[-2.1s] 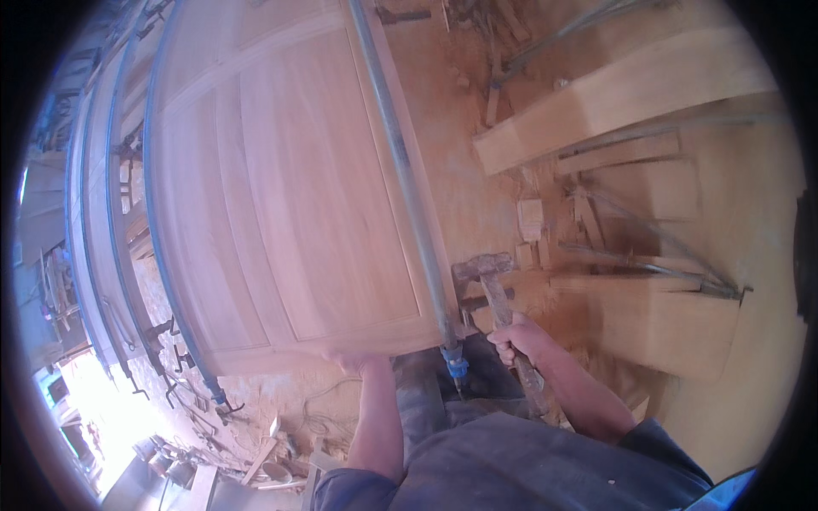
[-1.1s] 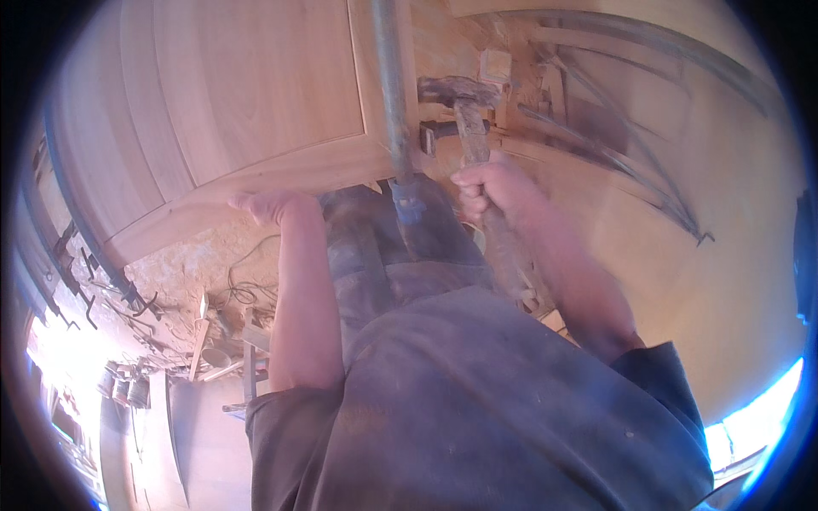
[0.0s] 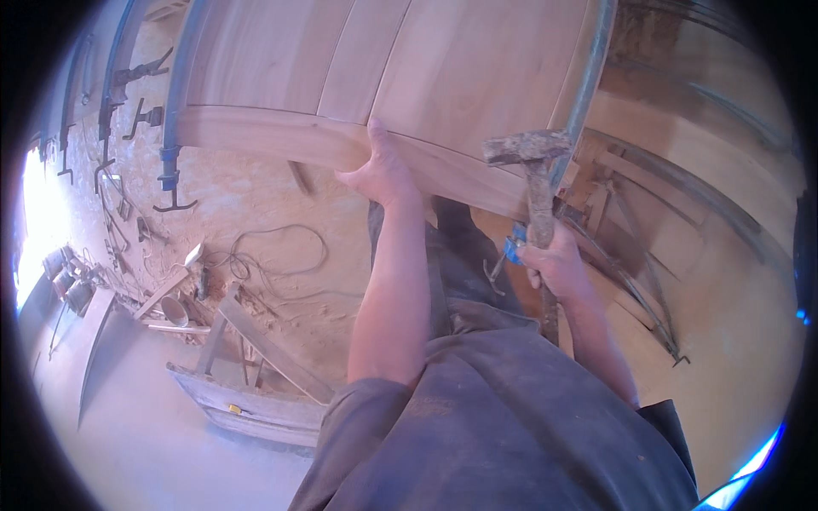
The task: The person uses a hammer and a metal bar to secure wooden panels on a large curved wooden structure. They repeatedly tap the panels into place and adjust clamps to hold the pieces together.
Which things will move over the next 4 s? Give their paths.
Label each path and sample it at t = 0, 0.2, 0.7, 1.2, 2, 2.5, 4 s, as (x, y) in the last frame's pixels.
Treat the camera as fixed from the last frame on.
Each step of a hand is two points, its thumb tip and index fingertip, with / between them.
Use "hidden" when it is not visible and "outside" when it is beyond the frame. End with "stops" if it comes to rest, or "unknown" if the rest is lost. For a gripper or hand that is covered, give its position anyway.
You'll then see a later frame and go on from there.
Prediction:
small sledgehammer with wooden handle: (539, 202) (502, 193) (487, 198) (464, 262) (346, 250) (343, 232) (349, 281)
left hand: (375, 121)/(344, 151) (374, 122)/(352, 153) (290, 128)/(298, 130) (324, 169)/(304, 121) (293, 155)/(305, 104) (299, 152)/(331, 133) (352, 129)/(356, 112)
right hand: (521, 249)/(526, 230) (486, 242)/(495, 228) (462, 227)/(469, 224) (449, 286)/(458, 290) (338, 244)/(342, 264) (333, 226)/(337, 245) (340, 272)/(342, 281)

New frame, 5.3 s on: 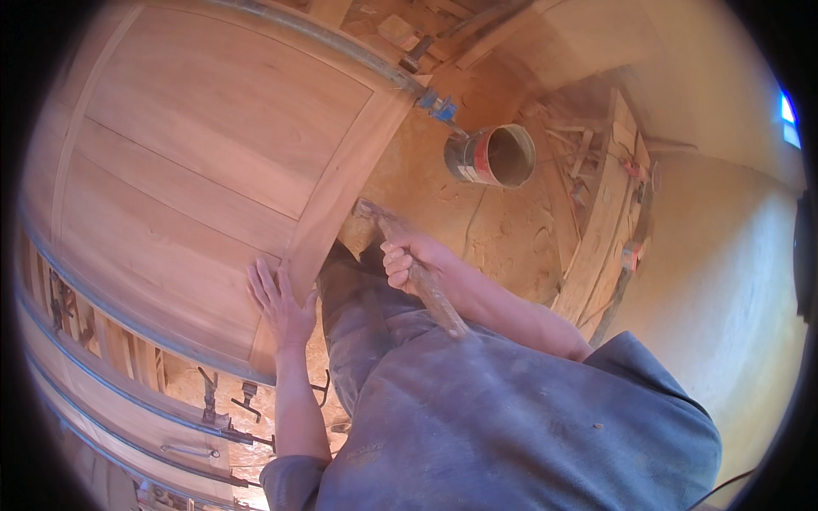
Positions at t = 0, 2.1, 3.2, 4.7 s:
small sledgehammer with wooden handle: (396, 240) (380, 121) (381, 124) (366, 141)
left hand: (313, 291)/(280, 265) (309, 310)/(276, 324) (297, 324)/(255, 337) (317, 280)/(282, 278)
right hand: (387, 245)/(405, 249) (394, 136)/(394, 117) (395, 140)/(399, 125) (385, 157)/(390, 142)

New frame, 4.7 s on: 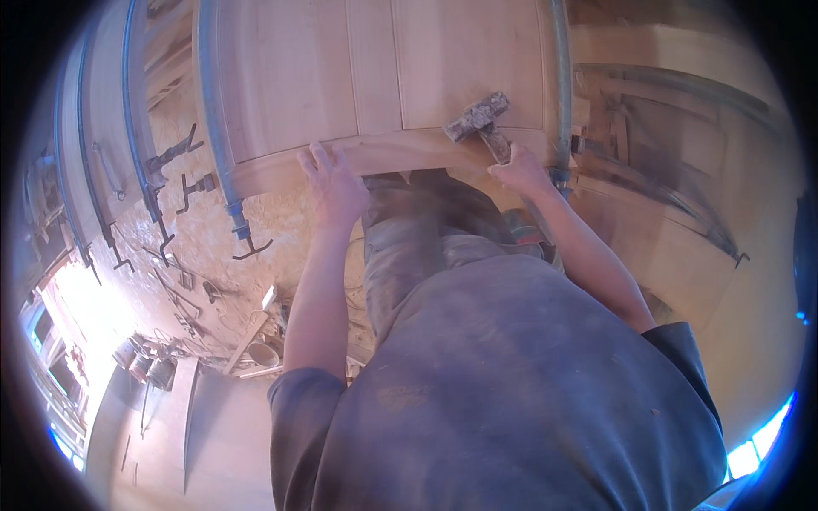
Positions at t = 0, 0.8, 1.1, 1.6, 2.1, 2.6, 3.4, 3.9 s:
small sledgehammer with wooden handle: (497, 146) (539, 288) (560, 287) (645, 270) (657, 194) (685, 135) (659, 15) outside
left hand: (356, 177)/(338, 146) (390, 164)/(389, 140) (395, 149)/(383, 124) (476, 149)/(436, 127) (486, 149)/(444, 133) (481, 151)/(435, 145) (466, 39)/(436, 63) outside
right hand: (495, 170)/(507, 165) (523, 316)/(524, 317) (547, 308)/(543, 309) (634, 282)/(635, 287) (663, 216)/(664, 218) (685, 156)/(686, 160) (676, 37)/(672, 39) outside/(660, 2)

